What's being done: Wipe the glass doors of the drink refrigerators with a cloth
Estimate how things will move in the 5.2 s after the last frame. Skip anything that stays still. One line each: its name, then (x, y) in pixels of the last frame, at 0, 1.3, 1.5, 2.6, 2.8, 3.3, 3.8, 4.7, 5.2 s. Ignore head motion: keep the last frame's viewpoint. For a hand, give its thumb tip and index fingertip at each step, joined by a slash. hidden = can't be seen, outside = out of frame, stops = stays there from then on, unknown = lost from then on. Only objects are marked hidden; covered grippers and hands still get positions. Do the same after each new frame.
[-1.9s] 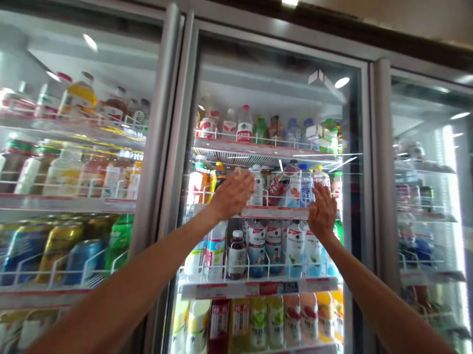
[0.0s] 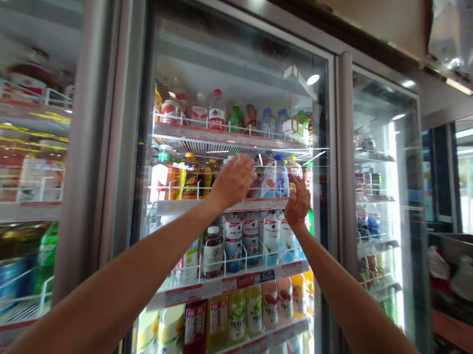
small white cloth: (240, 159) (327, 187) (301, 166) (209, 174) (213, 194) (191, 224) (195, 225) (230, 235) (222, 196)
left hand: (252, 190)/(259, 177) (328, 202)/(332, 194) (311, 195)/(316, 187) (224, 211)/(232, 196) (215, 218)/(226, 204) (196, 248)/(209, 232) (199, 254)/(212, 240) (221, 246)/(235, 234) (229, 230)/(239, 216)
right hand: (294, 193)/(293, 178) (357, 186)/(361, 171) (355, 189)/(359, 174) (288, 193)/(290, 178) (288, 193)/(289, 179) (289, 194)/(289, 179) (290, 194)/(290, 180) stops

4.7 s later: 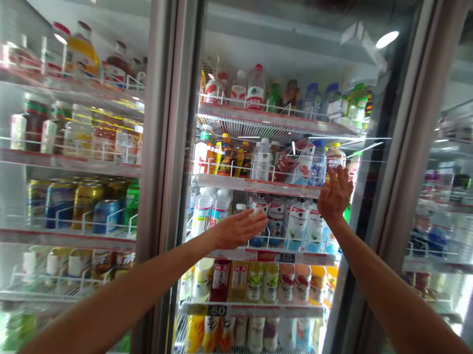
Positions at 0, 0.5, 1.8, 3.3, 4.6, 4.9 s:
small white cloth: (258, 210) (253, 174) (283, 187) (309, 159) (355, 220) (329, 180)
left hand: (249, 218)/(263, 211) (257, 206)/(268, 196) (285, 201)/(296, 191) (311, 190)/(322, 179) (353, 234)/(362, 229) (333, 209)/(344, 200)
right hand: (325, 185)/(328, 168) (325, 185)/(329, 169) (328, 185)/(328, 170) (358, 199)/(359, 181) (377, 221)/(378, 203) (364, 215)/(365, 198)

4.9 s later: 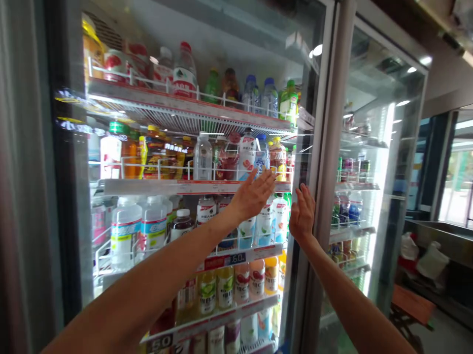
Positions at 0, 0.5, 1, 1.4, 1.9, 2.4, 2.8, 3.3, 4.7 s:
small white cloth: (265, 174) (181, 199) (144, 212) (127, 204) (181, 220) (252, 217) (269, 213) (285, 219) (230, 203)
left hand: (268, 204)/(278, 192) (183, 219)/(191, 200) (145, 224)/(139, 200) (123, 265)/(88, 239) (132, 263)/(102, 241) (130, 263)/(105, 242) (153, 255)/(142, 235) (155, 254)/(143, 235) unknown

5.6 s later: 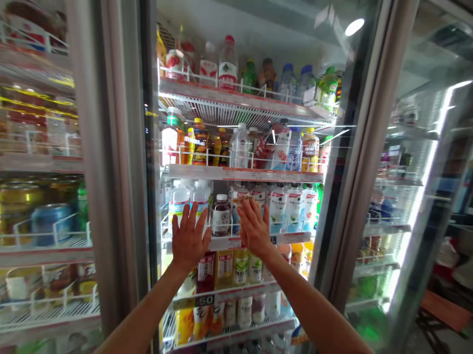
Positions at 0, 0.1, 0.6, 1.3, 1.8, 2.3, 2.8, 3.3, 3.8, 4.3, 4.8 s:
small white cloth: (242, 201) (268, 189) (268, 184) (342, 175) (337, 153) (269, 139) (198, 154) (157, 172) (190, 114) (226, 121) (336, 126)
left hand: (209, 227)/(207, 210) (209, 228)/(207, 210) (209, 228)/(207, 211) (209, 219)/(211, 202) (206, 187)/(197, 165) (204, 186)/(197, 165) (167, 206)/(160, 182) (126, 212)/(113, 184) (156, 181)/(146, 152) (189, 158)/(182, 131) (207, 165)/(201, 138)
right hand: (247, 220)/(245, 203) (258, 212)/(262, 194) (256, 208)/(262, 189) (322, 190)/(335, 174) (322, 167)/(337, 150) (271, 162)/(272, 139) (205, 175)/(186, 151) (174, 197)/(151, 182) (197, 147)/(183, 119) (233, 146)/(221, 121) (316, 141)/(331, 123)

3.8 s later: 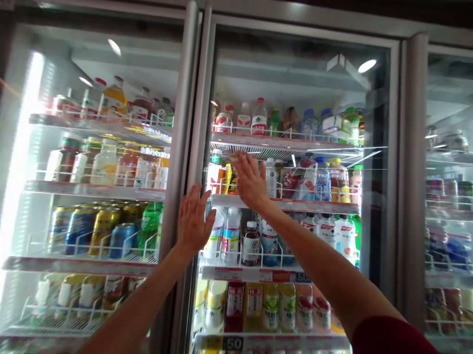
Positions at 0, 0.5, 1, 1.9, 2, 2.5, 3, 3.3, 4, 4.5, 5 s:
small white cloth: (237, 159) (263, 163) (364, 161) (335, 186) (322, 191) (379, 225) (328, 244) (359, 243) (280, 226) (222, 270) (227, 233)
left hand: (213, 211)/(210, 191) (237, 193)/(233, 174) (247, 197)/(244, 177) (251, 203)/(248, 184) (257, 217)/(258, 198) (260, 233)/(263, 216) (257, 247)/(259, 231) unknown
right hand: (240, 183)/(232, 164) (268, 181)/(260, 163) (345, 175)/(358, 159) (336, 203)/(337, 185) (330, 211)/(328, 195) (357, 242)/(373, 229) (330, 263)/(334, 246) (345, 266)/(353, 251) (281, 260)/(274, 245) (236, 279)/(221, 269) (240, 259)/(226, 247)

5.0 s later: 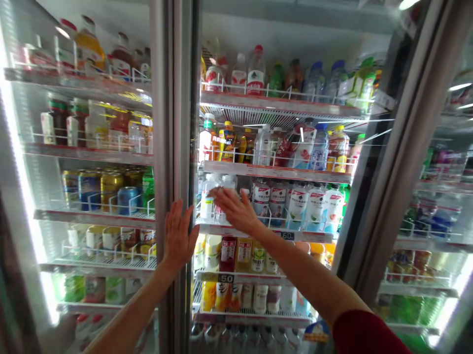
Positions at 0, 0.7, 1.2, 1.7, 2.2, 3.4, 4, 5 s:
small white cloth: (214, 194) (274, 176) (344, 162) (313, 157) (312, 141) (229, 105) (224, 136) (314, 151)
left hand: (197, 225)/(193, 206) (229, 178)/(227, 158) (234, 170)/(232, 151) unknown
right hand: (227, 215)/(213, 205) (276, 197)/(268, 183) (325, 182)/(337, 164) (314, 175)/(316, 158) (314, 158)/(313, 139) (232, 133)/(221, 114) (231, 163)/(217, 148) (305, 172)/(306, 154)

